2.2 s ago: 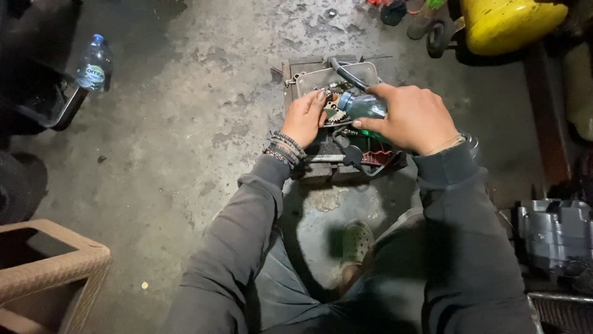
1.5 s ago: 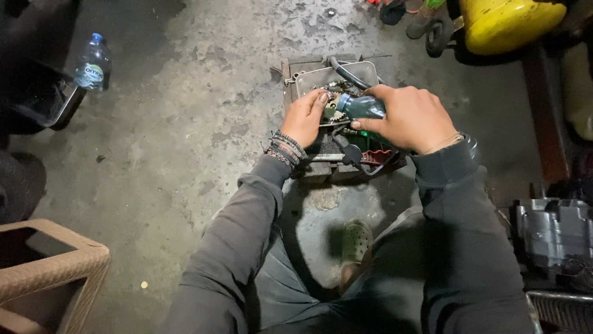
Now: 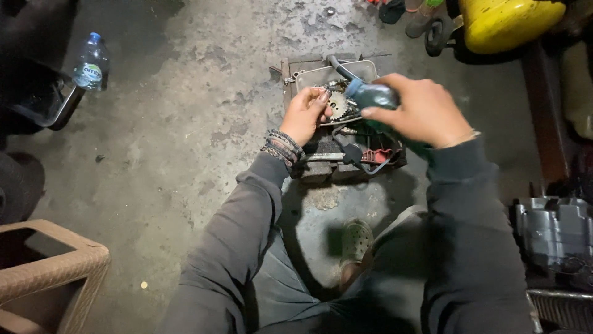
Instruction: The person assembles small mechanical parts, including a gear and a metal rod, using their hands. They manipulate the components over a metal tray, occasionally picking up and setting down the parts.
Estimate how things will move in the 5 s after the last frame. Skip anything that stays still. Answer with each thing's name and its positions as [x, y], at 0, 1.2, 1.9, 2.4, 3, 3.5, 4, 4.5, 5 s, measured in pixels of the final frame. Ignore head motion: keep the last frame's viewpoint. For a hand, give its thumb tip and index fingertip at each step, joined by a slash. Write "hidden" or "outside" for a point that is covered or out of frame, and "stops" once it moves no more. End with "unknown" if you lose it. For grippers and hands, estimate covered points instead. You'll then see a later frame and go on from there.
dark oil bottle with blue cap: [375, 96] [390, 203] [377, 198] stops
small metal rocker arm assembly: [325, 91] [341, 101] [333, 94] [346, 92] [349, 92] [348, 95] [341, 84] [336, 84] [340, 92]
left hand: [326, 95]/[327, 94] [345, 99]/[342, 104] [328, 97]/[335, 69] [341, 96]/[343, 103] [347, 102]/[338, 110] [348, 103]/[339, 111] [338, 92]/[334, 102] [334, 94]/[324, 102] [339, 102]/[327, 107]
right hand: [362, 115]/[373, 86] [392, 213]/[402, 187] [337, 98]/[334, 96] [354, 88]/[353, 87] [360, 89]/[359, 90] [362, 90]/[359, 92] [349, 80]/[347, 80] [344, 80]/[343, 78] [350, 88]/[346, 88]

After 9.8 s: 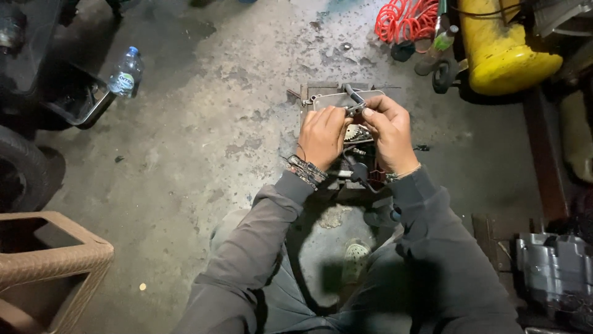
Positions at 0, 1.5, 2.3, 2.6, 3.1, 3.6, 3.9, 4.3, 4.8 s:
small metal rocker arm assembly: [355, 109] [365, 117] [364, 117] [362, 116] [364, 118] [346, 129] [342, 132] [341, 133] [348, 130]
left hand: [352, 120]/[342, 121] [353, 123]/[352, 119] [350, 124]/[350, 121] [350, 123]/[350, 122] [351, 125]/[351, 121] [337, 126]/[338, 138] [333, 129]/[333, 135] [334, 129]/[333, 140] [337, 127]/[337, 139]
right hand: [365, 112]/[360, 108] [370, 124]/[375, 115] [368, 121]/[370, 116] [369, 120]/[368, 115] [372, 120]/[368, 118] [349, 139]/[351, 127] [342, 138]/[343, 125] [343, 139]/[344, 128] [347, 133]/[348, 123]

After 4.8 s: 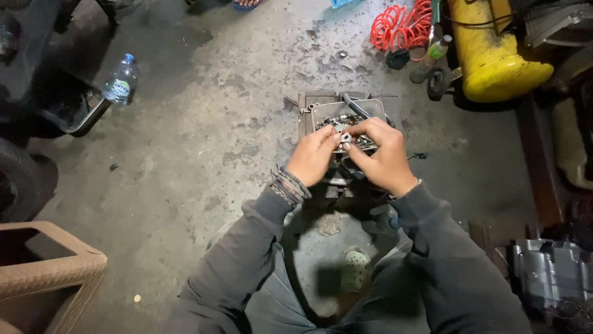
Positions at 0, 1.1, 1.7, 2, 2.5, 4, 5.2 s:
right hand: [345, 144]/[346, 134] [348, 146]/[348, 136] [346, 147]/[345, 137] [346, 140]/[344, 138] [346, 140]/[349, 136] [354, 129]/[351, 134] [350, 132]/[354, 129]

